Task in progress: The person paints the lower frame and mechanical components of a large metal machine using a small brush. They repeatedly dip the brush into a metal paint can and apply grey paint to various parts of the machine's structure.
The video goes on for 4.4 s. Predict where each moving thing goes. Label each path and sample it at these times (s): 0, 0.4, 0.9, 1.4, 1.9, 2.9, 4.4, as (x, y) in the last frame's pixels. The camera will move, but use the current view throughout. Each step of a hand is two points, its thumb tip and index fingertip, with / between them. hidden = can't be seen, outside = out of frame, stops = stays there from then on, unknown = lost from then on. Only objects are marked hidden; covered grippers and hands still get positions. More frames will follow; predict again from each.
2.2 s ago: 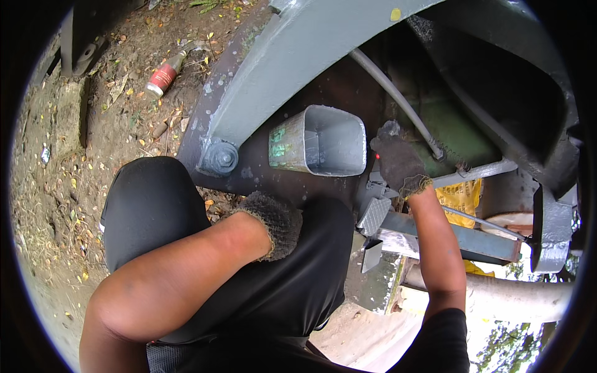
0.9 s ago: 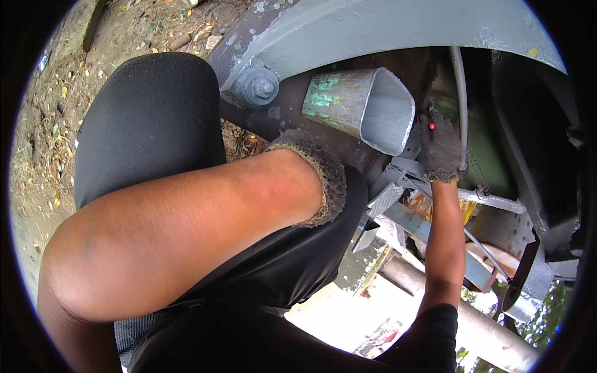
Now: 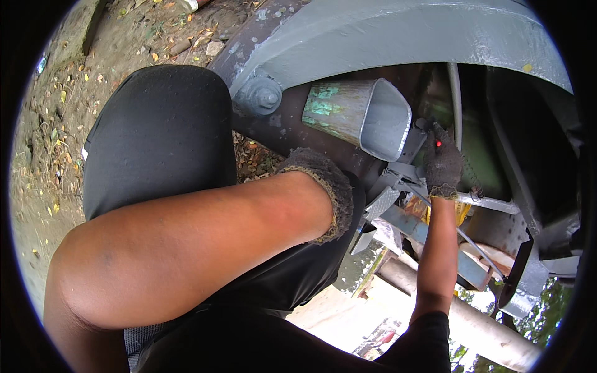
small paintbrush with red-tipped wooden handle: (434, 136) (434, 138) (427, 132) (424, 137) (426, 132) (415, 116) (401, 123)
left hand: (320, 214)/(324, 205) (324, 217)/(317, 203) (317, 218)/(315, 204) (311, 217)/(314, 208) (321, 210)/(319, 203) (310, 200)/(310, 191) (312, 204)/(308, 193)
right hand: (432, 133)/(437, 127) (430, 135)/(438, 132) (420, 134)/(425, 126) (421, 152)/(414, 139) (419, 140)/(420, 139) (411, 115)/(416, 108) (405, 113)/(407, 105)

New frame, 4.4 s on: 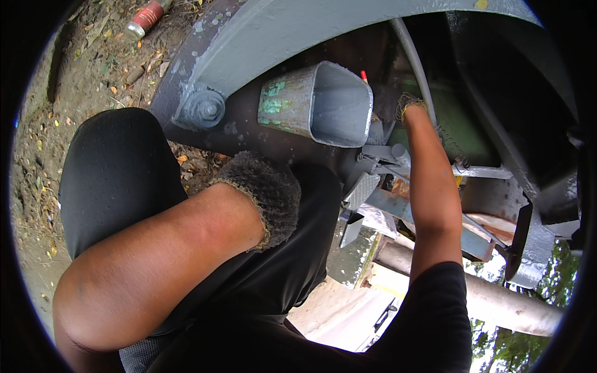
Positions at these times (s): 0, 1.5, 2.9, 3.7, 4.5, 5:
small paintbrush with red-tipped wooden handle: (371, 104) (365, 110) (379, 148) (385, 101) (364, 84) (370, 87)
left hand: (278, 206)/(275, 195) (279, 191)/(287, 173) (383, 160)/(364, 146) (377, 105)/(371, 95) (358, 82)/(352, 74) (368, 88)/(361, 80)
right hand: (374, 93)/(375, 85) (364, 99)/(365, 91) (362, 155)/(393, 137) (378, 195)/(388, 175) (368, 169)/(368, 156) (366, 162)/(364, 150)

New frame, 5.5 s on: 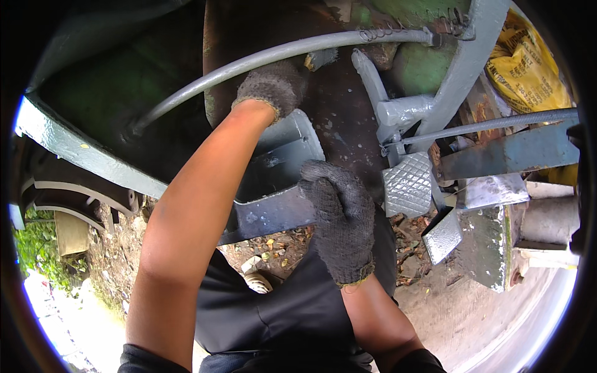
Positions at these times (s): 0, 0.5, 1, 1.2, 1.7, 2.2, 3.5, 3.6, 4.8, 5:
small paintbrush with red-tipped wooden handle: (309, 63) (335, 54) (341, 88) (339, 97) (354, 104) (353, 116) (337, 60) (337, 62) (325, 73) (334, 63)
left hand: (295, 76)/(292, 61) (308, 68)/(315, 58) (318, 90)/(319, 82) (312, 95)/(315, 90) (337, 97)/(336, 90) (342, 98)/(348, 84) (329, 73)/(327, 65) (331, 72)/(329, 65) (338, 54)/(339, 70) (348, 55)/(344, 71)
right hand: (315, 184)/(311, 171) (317, 183)/(310, 172) (314, 184)/(308, 173) (312, 185)/(307, 175) (318, 179)/(312, 174) (323, 185)/(318, 167) (313, 189)/(304, 180) (313, 189)/(303, 180) (305, 186)/(299, 176) (306, 187)/(300, 175)

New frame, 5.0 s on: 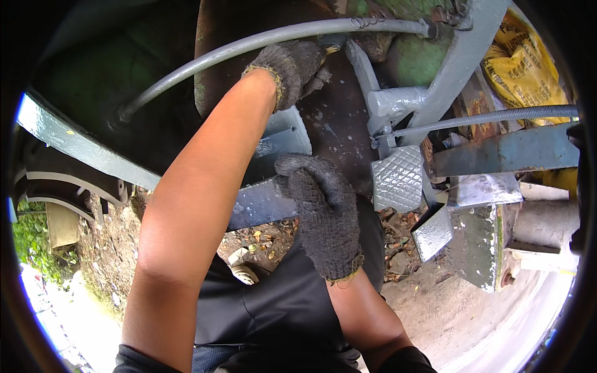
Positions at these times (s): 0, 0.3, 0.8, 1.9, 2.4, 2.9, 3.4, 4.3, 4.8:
small paintbrush with red-tipped wooden handle: (326, 52) (331, 66) (337, 55) (337, 70) (335, 50) (327, 54) (332, 79) (300, 89) (268, 163)
left hand: (342, 45)/(337, 61) (318, 83)/(312, 85) (327, 63)/(325, 53) (317, 81)/(317, 72) (318, 73)/(318, 61) (306, 84)/(306, 77) (304, 97)/(307, 89) (285, 109)/(297, 94) (244, 198)/(243, 151)
right hand: (292, 176)/(286, 165) (293, 175)/(285, 163) (292, 176)/(283, 167) (292, 179)/(286, 166) (289, 179)/(284, 169) (287, 182)/(282, 171) (284, 186)/(278, 174) (275, 188)/(275, 172) (267, 204)/(266, 150)

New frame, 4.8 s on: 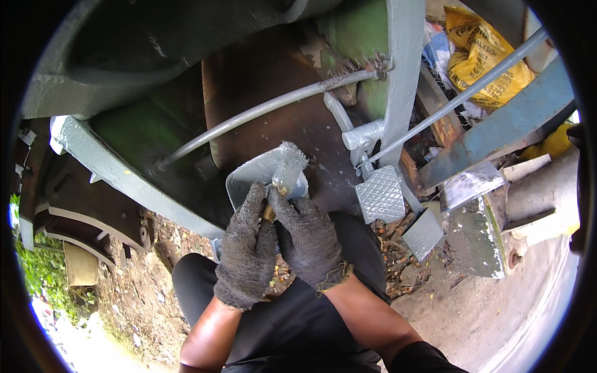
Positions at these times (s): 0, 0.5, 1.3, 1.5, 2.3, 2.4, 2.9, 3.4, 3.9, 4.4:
small paintbrush with red-tipped wooden handle: (277, 196) (290, 206) (305, 197) (311, 195) (299, 191) (298, 187) (300, 212) (308, 210) (320, 130) (333, 104)
left hand: (262, 224)/(258, 189) (289, 263)/(282, 220) (255, 266)/(251, 244) (251, 261)/(251, 235) (207, 296)/(197, 270) (212, 292)/(202, 268) (243, 286)/(234, 266) (231, 273)/(230, 257) (249, 269)/(252, 255) (255, 277)/(256, 262)
right hand: (279, 227)/(274, 186) (280, 227)/(279, 190) (285, 210)/(296, 186) (298, 200)/(300, 191) (293, 154)/(297, 139) (287, 148)/(291, 131) (283, 194)/(278, 172) (305, 216)/(294, 191) (320, 146)/(314, 129) (337, 107)/(339, 106)

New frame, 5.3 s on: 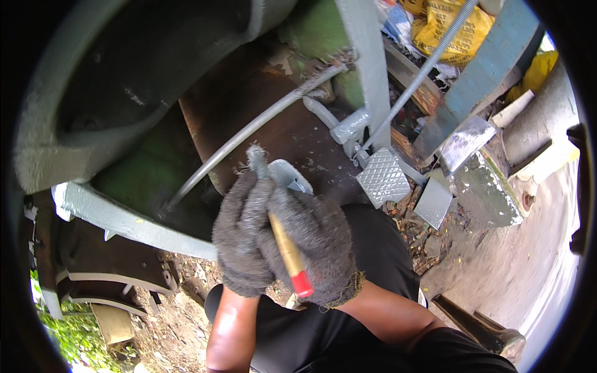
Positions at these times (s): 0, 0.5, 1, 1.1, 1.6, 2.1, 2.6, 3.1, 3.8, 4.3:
small paintbrush with red-tipped wooden handle: (276, 222) (237, 75) (268, 73) (278, 79) (274, 76) (288, 79) (286, 84) (275, 76) (275, 84) (280, 73)
left hand: (277, 211)/(265, 177) (256, 82)/(249, 73) (260, 71)/(258, 67) (264, 71)/(265, 66) (269, 75)/(273, 74) (266, 82)/(275, 76) (281, 90)/(287, 84) (275, 71)/(275, 73) (263, 92)/(268, 86) (285, 84)/(285, 77)
right hand: (261, 240)/(266, 194) (258, 265)/(254, 242) (257, 257)/(255, 240) (257, 258)/(255, 243) (256, 259)/(256, 247) (255, 264)/(254, 253) (255, 262)/(252, 250) stops

